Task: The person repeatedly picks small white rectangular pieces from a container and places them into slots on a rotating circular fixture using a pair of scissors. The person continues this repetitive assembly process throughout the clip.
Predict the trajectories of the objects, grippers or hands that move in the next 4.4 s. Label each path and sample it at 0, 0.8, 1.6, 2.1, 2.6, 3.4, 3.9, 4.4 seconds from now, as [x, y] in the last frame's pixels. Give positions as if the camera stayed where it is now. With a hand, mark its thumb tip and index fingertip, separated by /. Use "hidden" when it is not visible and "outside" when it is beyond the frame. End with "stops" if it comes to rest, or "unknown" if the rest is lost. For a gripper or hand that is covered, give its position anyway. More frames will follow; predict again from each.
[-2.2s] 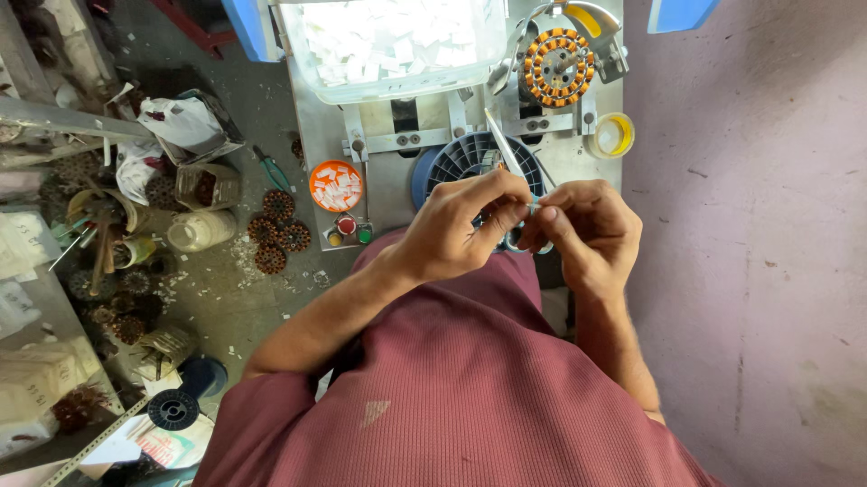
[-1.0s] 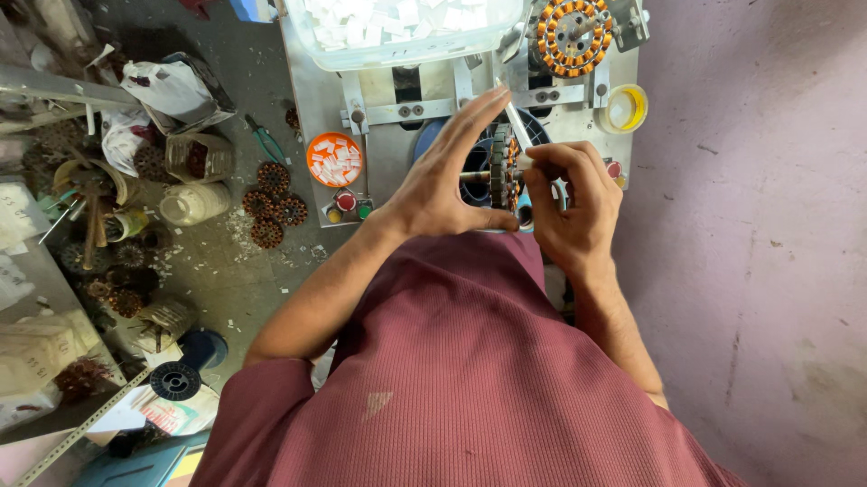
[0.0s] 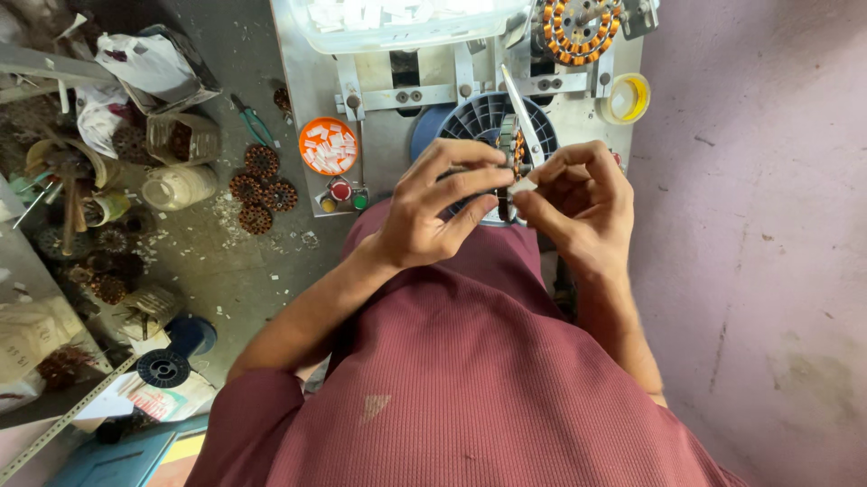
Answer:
small white insulation piece: [522, 187] [515, 198] [501, 168] [524, 174] [529, 194] [517, 171] [500, 167] [509, 171]
left hand: [502, 199]/[508, 173] [510, 201]/[502, 198] [489, 179]/[486, 163] [496, 194]/[497, 175] [512, 207]/[519, 196] [494, 187]/[497, 168] [491, 177]/[490, 160] [492, 177]/[493, 163]
right hand: [521, 194]/[548, 174] [517, 206]/[517, 181] [513, 176]/[513, 167] [529, 181]/[544, 167] [532, 204]/[537, 197] [525, 176]/[535, 161] [521, 174]/[519, 166] [524, 186]/[532, 156]

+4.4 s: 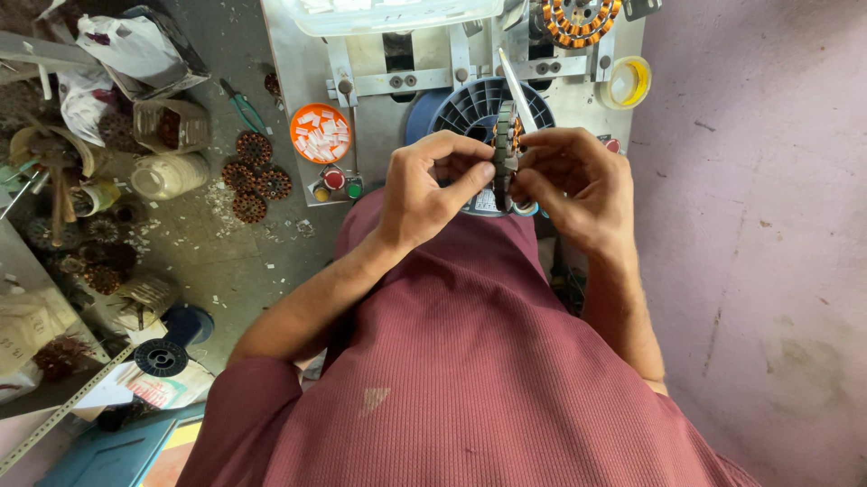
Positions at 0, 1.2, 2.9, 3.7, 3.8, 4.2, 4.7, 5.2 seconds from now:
scissors with teal handles: [528, 126] [528, 126] [543, 167] [556, 189] [566, 186] [578, 199] [515, 185] [520, 185]
copper-wound stator on a shaft: [505, 154] [501, 157] [507, 175] stops
small white insulation piece: hidden hidden hidden hidden outside [477, 46] [491, 52] [493, 58]
left hand: [488, 167]/[490, 152] [489, 168]/[486, 163] outside outside outside [474, 46]/[467, 24] [494, 64]/[485, 45] [494, 70]/[487, 47]
right hand: [521, 175]/[530, 144] [515, 167]/[516, 159] [524, 214]/[549, 188] [542, 226]/[544, 210] [542, 232]/[552, 209] [530, 273]/[521, 220] [493, 248]/[501, 215] [499, 248]/[508, 220]

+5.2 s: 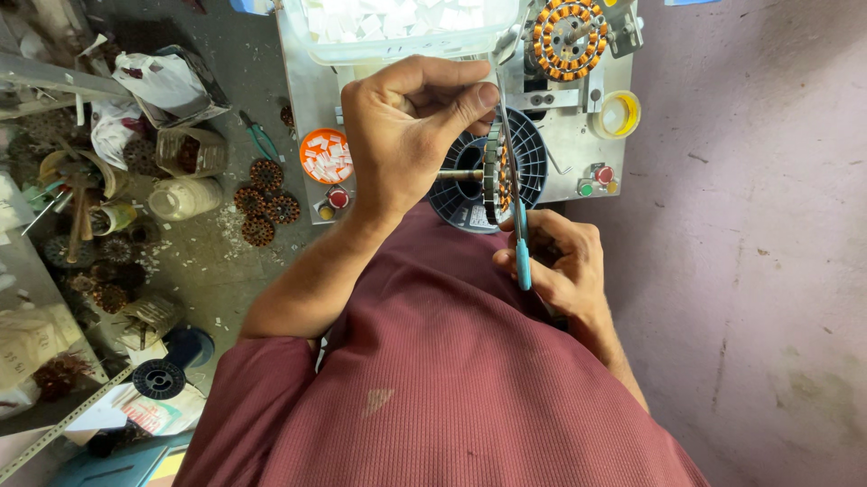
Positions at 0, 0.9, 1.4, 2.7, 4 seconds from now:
scissors with teal handles: [515, 189] [524, 165] [527, 149] stops
small white insulation piece: [490, 77] [519, 153] [537, 192] [520, 157] [504, 173]
left hand: [491, 87]/[484, 68] [516, 150]/[517, 146] [528, 201]/[528, 192] [517, 223]/[508, 114] [488, 176]/[492, 170]
right hand: [498, 256]/[507, 230] [517, 217]/[530, 201] [545, 200]/[548, 192] [523, 160]/[530, 146] [515, 178]/[518, 169]

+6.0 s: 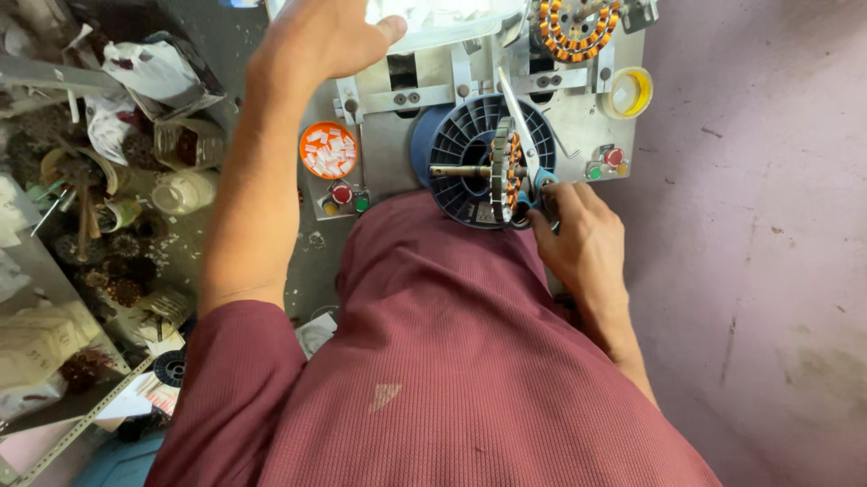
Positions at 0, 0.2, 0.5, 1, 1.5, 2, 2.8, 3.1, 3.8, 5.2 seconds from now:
scissors with teal handles: [531, 156] [532, 160] [532, 173] [535, 178] [589, 168] [635, 191] [500, 181] [501, 180] [527, 160] [526, 137]
small white insulation piece: hidden hidden hidden hidden [464, 291] [459, 255] [464, 72] [470, 76] [475, 101] [535, 179]
left hand: [395, 18]/outside [390, 10]/outside [355, 15]/outside outside [458, 295]/[485, 290] [449, 256]/[456, 250] [462, 78]/[457, 60] [468, 84]/[463, 70] [487, 118]/[483, 85] [524, 180]/[524, 167]
right hand: [531, 212]/[548, 192] [518, 216]/[538, 188] [527, 220]/[549, 201] [528, 222]/[544, 208] [555, 220]/[572, 199] [592, 269]/[582, 215] [490, 252]/[495, 226] [489, 251]/[496, 227] [526, 202]/[541, 177] [541, 185]/[550, 174]

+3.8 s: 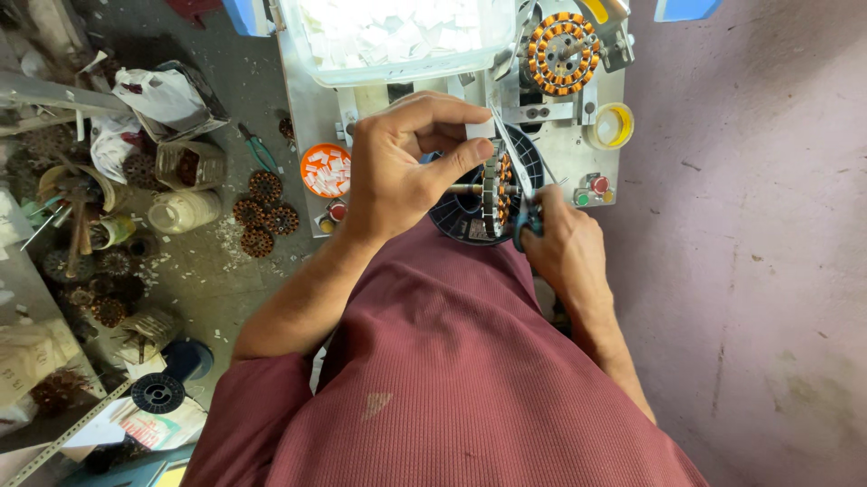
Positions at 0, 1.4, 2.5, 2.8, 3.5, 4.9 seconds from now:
scissors with teal handles: [524, 184] [525, 163] stops
small white insulation piece: [480, 130] [533, 202] [514, 179] hidden hidden hidden
left hand: [490, 145]/[487, 115] [523, 203]/[524, 191] [511, 242]/[517, 139] [514, 236]/[514, 150] [515, 227]/[516, 147] [485, 188]/[489, 187]
right hand: [523, 224]/[537, 200] [539, 207]/[547, 198] [517, 188]/[524, 176] [517, 193]/[514, 181] [513, 187]/[519, 179] [511, 192]/[511, 180]

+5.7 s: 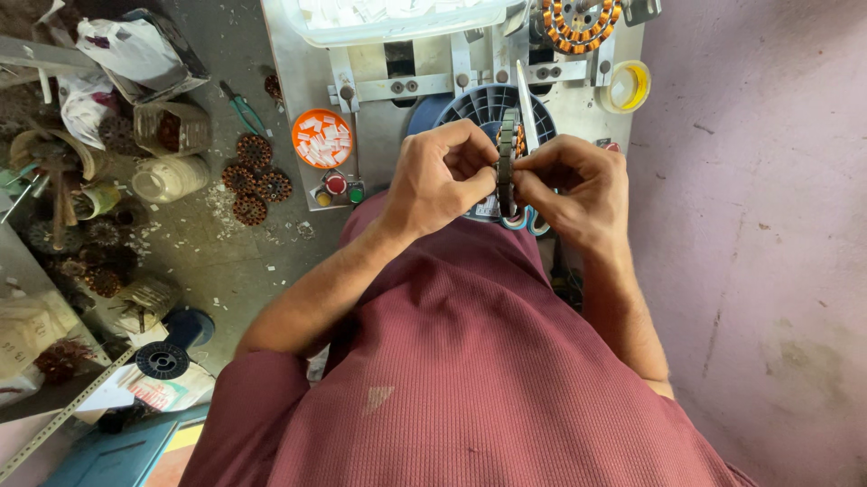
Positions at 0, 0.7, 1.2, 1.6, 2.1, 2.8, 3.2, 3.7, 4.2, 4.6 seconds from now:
scissors with teal handles: [531, 141] [535, 166] [542, 178] [551, 196] [565, 188] [517, 175] [521, 179] [556, 164] [534, 146] [534, 146]
small white insulation piece: hidden hidden hidden outside [490, 36] [502, 52] [504, 55] [509, 74] [541, 165] [555, 182]
left hand: [496, 164]/[496, 157] outside outside outside [496, 43]/[490, 18] [497, 64]/[494, 44] [501, 71]/[497, 51] [514, 85]/[510, 61] [536, 157]/[538, 152] [547, 188]/[543, 178]
right hand: [519, 175]/[520, 167] [516, 226]/[538, 195] [530, 224]/[553, 204] [549, 241]/[566, 221] [529, 263]/[532, 222] [495, 250]/[504, 224] [496, 251]/[507, 227] [527, 220]/[550, 202] [536, 198]/[544, 173] [560, 190]/[568, 181]

